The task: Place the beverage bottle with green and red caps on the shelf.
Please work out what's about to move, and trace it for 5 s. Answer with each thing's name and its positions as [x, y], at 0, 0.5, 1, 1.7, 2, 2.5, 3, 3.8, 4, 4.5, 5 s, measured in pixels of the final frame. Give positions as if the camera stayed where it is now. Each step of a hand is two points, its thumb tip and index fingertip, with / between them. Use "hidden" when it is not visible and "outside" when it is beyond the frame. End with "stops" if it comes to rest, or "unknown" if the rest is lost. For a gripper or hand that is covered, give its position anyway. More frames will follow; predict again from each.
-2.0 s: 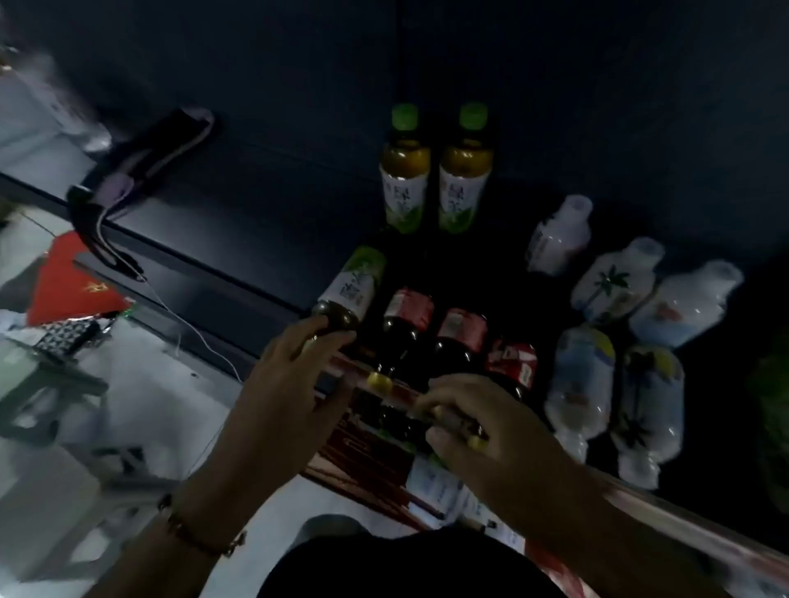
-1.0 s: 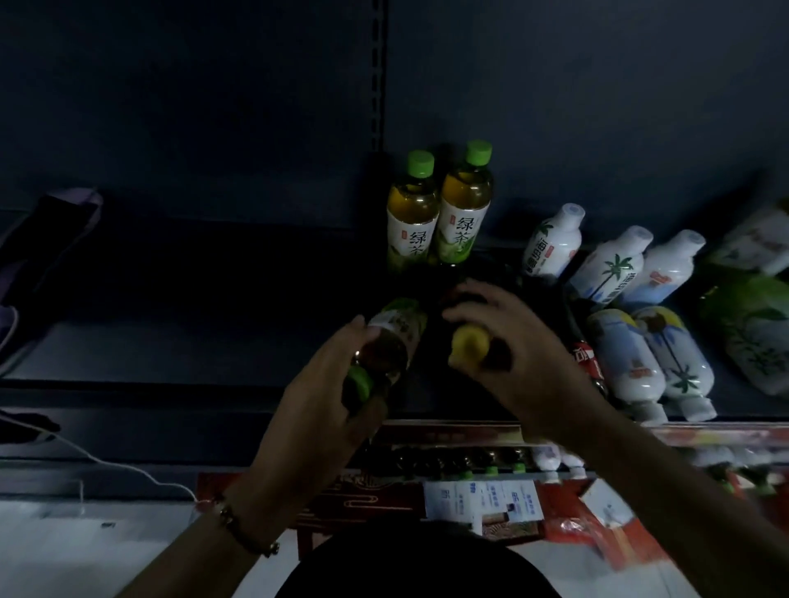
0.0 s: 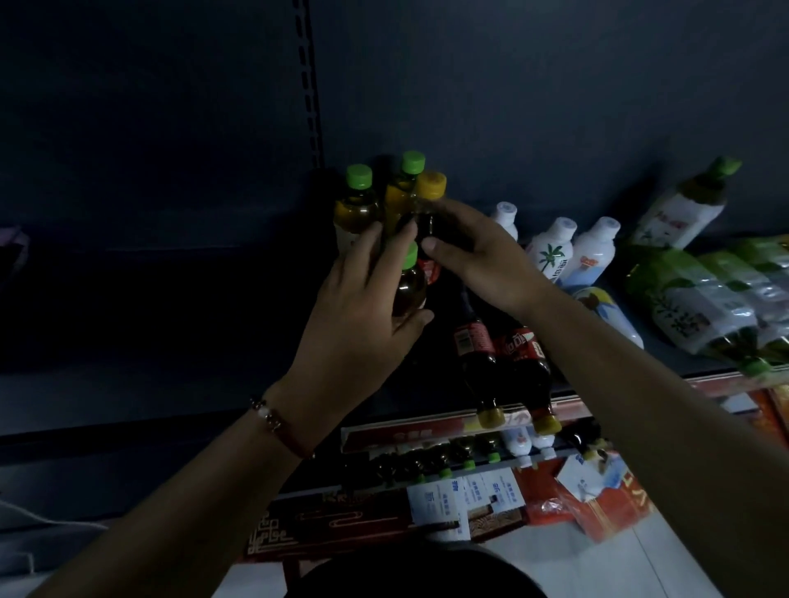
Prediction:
small green tea bottle: [407, 296] [384, 309] stops
yellow-capped cola bottle: [475, 348] [475, 348] [500, 339] [518, 264] [523, 254] [519, 250] [520, 269] stops
yellow-capped cola bottle: [526, 355] [526, 355] [542, 341] [553, 268] [559, 272] [557, 282] stops
white coconut drink bottle: [574, 341] [574, 341] [574, 341] [574, 341] [574, 341] [574, 341] [584, 336] [622, 344] [610, 338] [628, 321] [623, 334]
white coconut drink bottle: [610, 318] [610, 318] [610, 318] [610, 318] [611, 320] [613, 323] [615, 326] [670, 332] [664, 330] [670, 329] [663, 327]
left hand: [427, 308]/[408, 225] [515, 430]/[509, 351] [529, 402]/[524, 334] [550, 265]/[534, 178] [549, 264]/[530, 175] [540, 268]/[523, 185] [639, 377]/[622, 322] [699, 346]/[661, 304] [675, 327]/[641, 281] [711, 331]/[696, 284] [768, 386]/[750, 319]
right hand: [424, 241]/[421, 207] [530, 427]/[509, 358] [551, 424]/[536, 365] [554, 227]/[549, 228] [566, 231]/[560, 245] [593, 278]/[576, 238] [649, 394]/[623, 347] [704, 308]/[687, 289] [696, 316]/[680, 289] [722, 324]/[707, 291] [773, 371]/outside

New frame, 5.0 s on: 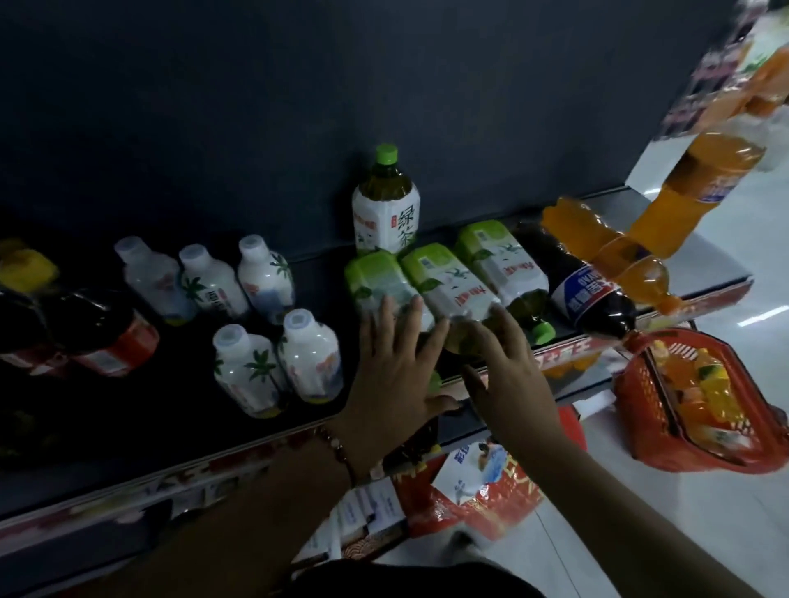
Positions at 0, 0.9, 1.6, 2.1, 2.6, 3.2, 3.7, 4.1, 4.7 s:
large green tea bottle: [387, 296] [410, 322] [375, 303] [351, 304] stops
large green tea bottle: [505, 271] [505, 271] [505, 271] [505, 271] [500, 268] [588, 278] [560, 263] [525, 269] [525, 269]
large red-capped cola bottle: [579, 290] [579, 290] [579, 290] [579, 290] [603, 277] [639, 196] [594, 191] [604, 186] [604, 186]
large orange soda bottle: [610, 250] [610, 250] [610, 250] [610, 250] [610, 250] [610, 250] [610, 250] [602, 248] [649, 232]
left hand: [454, 396]/[436, 321] [454, 308]/[429, 285] [387, 240]/[362, 205] [582, 336]/[580, 281] [524, 343]/[546, 284] [640, 273]/[597, 248] [593, 220]/[556, 178] [610, 204]/[603, 126] [588, 211]/[589, 150]
right hand: [462, 377]/[468, 320] [477, 250]/[446, 221] [472, 251]/[464, 192] [586, 340]/[598, 274] [634, 330]/[633, 253] [659, 155]/[655, 154] [604, 149]/[582, 141] [625, 286]/[628, 223] [721, 239]/[687, 177]

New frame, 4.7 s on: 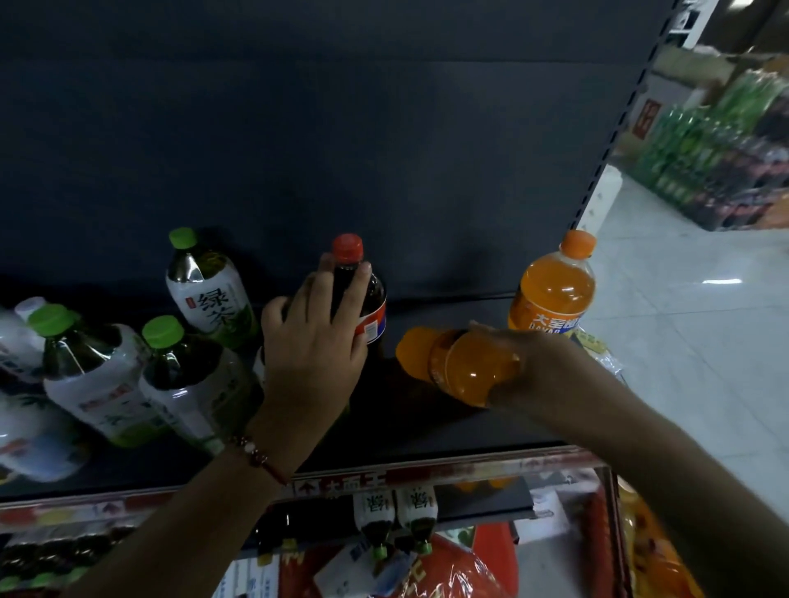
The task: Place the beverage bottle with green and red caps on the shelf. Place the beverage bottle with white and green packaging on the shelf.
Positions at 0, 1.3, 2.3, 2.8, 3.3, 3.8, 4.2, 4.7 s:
large orange soda bottle: [462, 361] [405, 355] hidden hidden hidden hidden hidden hidden
large green tea bottle: [375, 515] [375, 515] [364, 508] [382, 502] [385, 481] stops
large green tea bottle: [417, 512] [417, 512] [417, 510] [419, 485] [417, 482] [421, 474] stops
yellow-capped cola bottle: hidden [264, 514] [264, 514] [264, 514] [264, 514] [264, 514] [254, 522] [252, 494]
left hand: [358, 330]/[350, 266] outside [360, 542]/[352, 556] [393, 497]/[378, 484] [383, 496]/[372, 474] [281, 559]/[273, 513] [262, 551]/[259, 521] [252, 482]/[243, 451]
right hand: [487, 395]/[465, 313] outside [418, 541]/[416, 515] [418, 469]/[414, 453] [413, 477]/[418, 446] [303, 539]/[280, 524] [288, 542]/[274, 524] [268, 492]/[278, 489]

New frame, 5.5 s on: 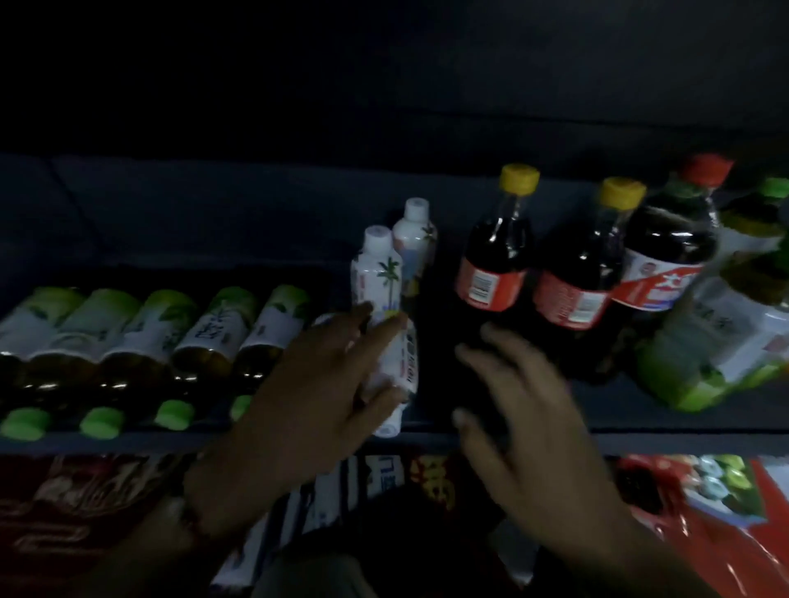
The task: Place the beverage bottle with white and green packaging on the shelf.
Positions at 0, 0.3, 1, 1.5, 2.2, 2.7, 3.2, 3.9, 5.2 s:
white coconut drink bottle: [330, 377] [328, 374] [314, 378] [321, 342] [264, 375] stops
white coconut drink bottle: [394, 376] [384, 367] [403, 344] [394, 341] [385, 303] stops
small green tea bottle: [269, 343] [269, 343] [269, 343] [269, 343] [273, 336] [278, 294] [291, 290] [277, 251] [277, 251]
small green tea bottle: [207, 351] [207, 351] [207, 351] [207, 351] [218, 345] [134, 359] [251, 308] [260, 315] [260, 315]
small green tea bottle: [138, 354] [138, 354] [138, 354] [138, 354] [138, 354] hidden hidden [177, 324] [188, 309]
small green tea bottle: [71, 354] [71, 354] [71, 354] [71, 354] [71, 354] [71, 354] [71, 354] [83, 350] [38, 306]
left hand: [405, 385]/[402, 310] [345, 433]/[335, 357] [334, 353]/[313, 302] [351, 318]/[334, 257] [205, 411]/[176, 373] [41, 363]/outside [243, 287]/[178, 180] [72, 432]/[29, 399] [37, 408]/outside
right hand: [459, 406]/[460, 337] [388, 429]/[349, 390] [405, 300]/[389, 265] [398, 323]/[395, 263] [295, 430]/[242, 405] [231, 233]/[245, 220] [267, 220]/[261, 169] [152, 450]/[124, 429] outside

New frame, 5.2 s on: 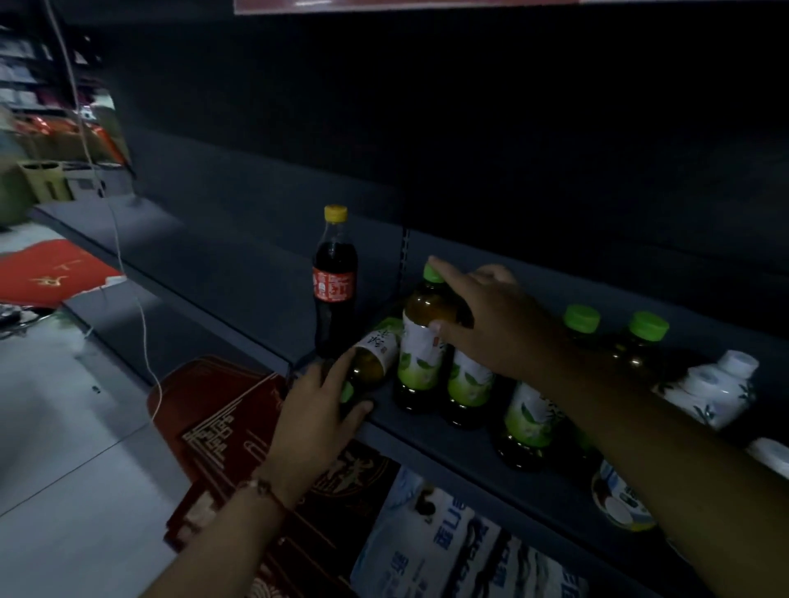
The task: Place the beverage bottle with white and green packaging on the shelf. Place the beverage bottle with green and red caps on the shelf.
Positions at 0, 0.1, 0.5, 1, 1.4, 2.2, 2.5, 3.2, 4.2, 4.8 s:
small green tea bottle: [425, 339] [425, 341] [423, 340] [425, 340] [410, 347] hidden hidden outside outside outside
small green tea bottle: [374, 354] [370, 354] [362, 333] [384, 319] [363, 322] hidden hidden outside outside outside
left hand: [371, 402]/[354, 347] [360, 399]/[344, 348] [361, 322]/[352, 305] [402, 273]/[376, 260] [381, 300]/[357, 281] unknown
right hand: [430, 319]/[432, 249] [431, 315]/[431, 248] [432, 300]/[430, 248] [426, 284]/[458, 236] [396, 304]/[420, 290] outside unknown

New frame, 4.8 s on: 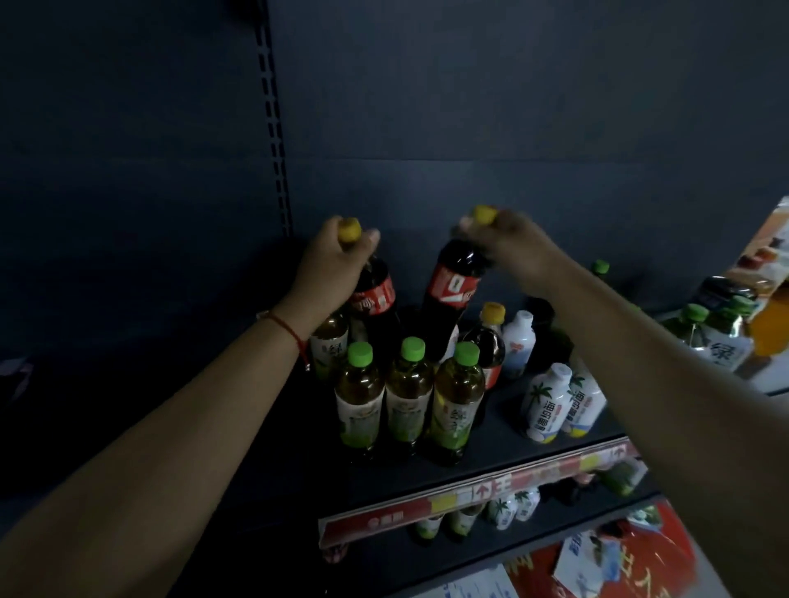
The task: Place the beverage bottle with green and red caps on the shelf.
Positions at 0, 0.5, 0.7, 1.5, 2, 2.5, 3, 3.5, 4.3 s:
yellow-capped cola bottle: [372, 296] [363, 364] [412, 523] [389, 565] [377, 546] [374, 547] [374, 547] [374, 547] hidden
yellow-capped cola bottle: [454, 286] [536, 368] [549, 528] [416, 539] [399, 532] [399, 529] [399, 529] [399, 529] hidden
small green tea bottle: [464, 505] [464, 505] [464, 505] [464, 505] [464, 505] [465, 511] [464, 516] outside [612, 540]
small green tea bottle: [429, 520] [429, 520] [429, 520] [429, 520] [429, 520] [433, 490] [427, 509] outside [434, 557]
left hand: [379, 229]/[370, 235] [346, 252]/[349, 268] [408, 426]/[416, 448] [405, 560]/[390, 557] [390, 531]/[368, 507] [452, 537]/[447, 499] [448, 515]/[446, 494] outside/[468, 584] [540, 545]/[488, 490]
right hand: [459, 221]/[457, 236] [592, 249]/[552, 262] [579, 434]/[540, 440] [405, 524]/[413, 526] [387, 515]/[391, 501] [460, 507]/[461, 484] [458, 513]/[469, 498] [556, 574]/[548, 563] [709, 523]/[656, 472]

